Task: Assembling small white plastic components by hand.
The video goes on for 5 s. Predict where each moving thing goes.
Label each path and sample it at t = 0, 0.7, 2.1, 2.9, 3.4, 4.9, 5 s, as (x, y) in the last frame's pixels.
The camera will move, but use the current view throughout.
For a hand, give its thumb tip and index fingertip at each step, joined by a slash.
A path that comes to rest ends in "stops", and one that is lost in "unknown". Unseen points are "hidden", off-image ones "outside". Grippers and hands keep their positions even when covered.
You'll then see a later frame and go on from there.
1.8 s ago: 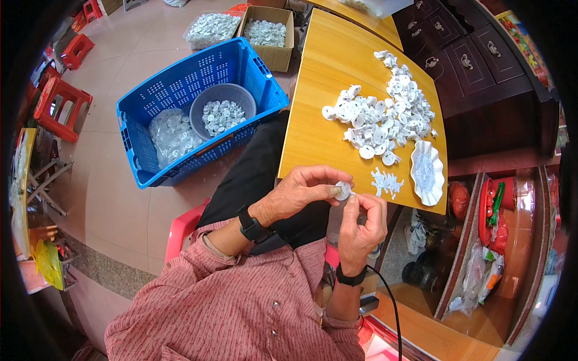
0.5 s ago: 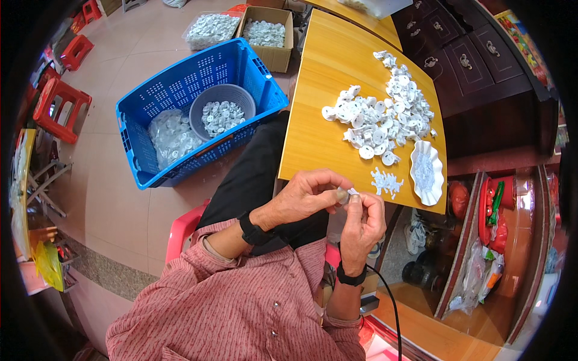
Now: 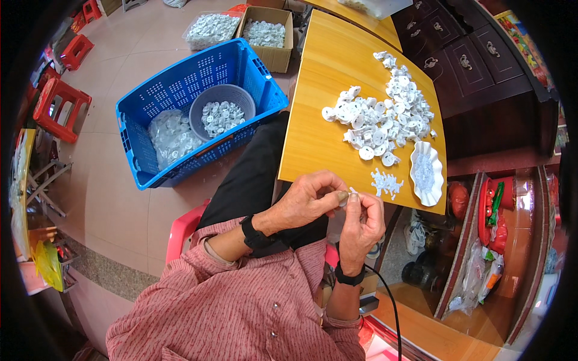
white round plastic cap: (344, 198) (334, 182) (341, 186) stops
small white plastic pin: (352, 190) (350, 175) stops
left hand: (343, 195)/(344, 195) (331, 174)/(337, 175) (334, 184)/(345, 174) (337, 189)/(347, 183) (336, 184)/(345, 180) stops
right hand: (353, 198)/(355, 200) (356, 181)/(359, 178) (350, 191)/(355, 189) (350, 194)/(354, 194) (350, 195)/(353, 195) unknown

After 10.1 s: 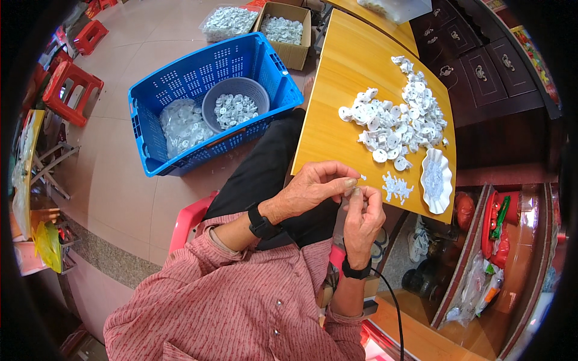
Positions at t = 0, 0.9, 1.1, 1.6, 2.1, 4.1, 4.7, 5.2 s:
white round plastic cap: (350, 189) (353, 189) (354, 191) (354, 191) (354, 190) (359, 194) (272, 82) hidden
left hand: (351, 183)/(358, 178) (347, 182)/(360, 177) (349, 187)/(360, 181) (348, 185)/(360, 179) (347, 182)/(360, 176) (359, 190)/(367, 182) (265, 75)/(273, 75) (311, 223)/(338, 208)
right hand: (357, 191)/(356, 193) (361, 196)/(363, 198) (361, 198)/(364, 199) (363, 199)/(367, 201) (360, 199)/(364, 201) (362, 197)/(362, 202) (355, 196)/(355, 199) (335, 196)/(339, 198)

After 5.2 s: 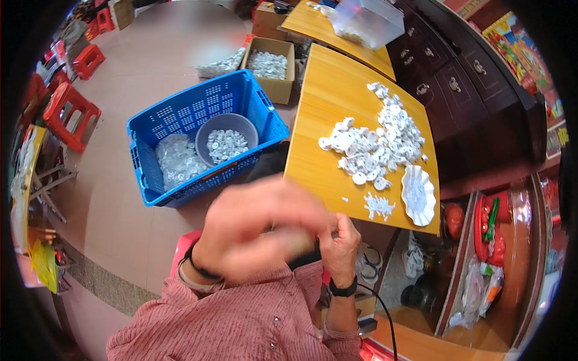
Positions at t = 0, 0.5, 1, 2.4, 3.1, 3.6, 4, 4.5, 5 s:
white round plastic cap: (359, 178) (359, 178) (359, 178) hidden hidden (338, 210) (342, 218) stops
left hand: (294, 230)/(315, 217) (381, 355)/outside unknown
right hand: (321, 218)/(325, 220) (324, 217)/(330, 218) (331, 215)/(336, 217) (349, 220)/(351, 217) (352, 218)/(354, 215) (348, 223)/(350, 218) (348, 225)/(357, 218) (347, 224)/(354, 218) (345, 225)/(352, 221)

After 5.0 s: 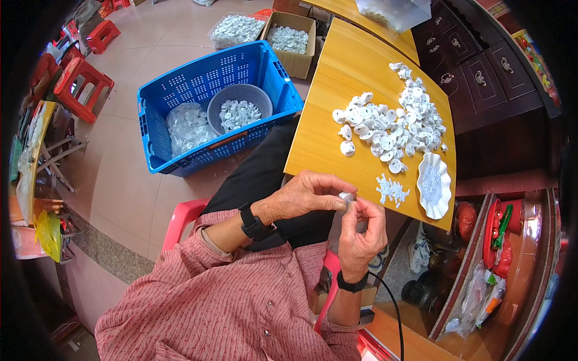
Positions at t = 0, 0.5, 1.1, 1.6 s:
white round plastic cap: (346, 199) (345, 198) (346, 200) (325, 147)
left hand: (343, 204)/(354, 192) (342, 206)/(351, 195) (343, 205)/(351, 195) (321, 147)/(328, 140)

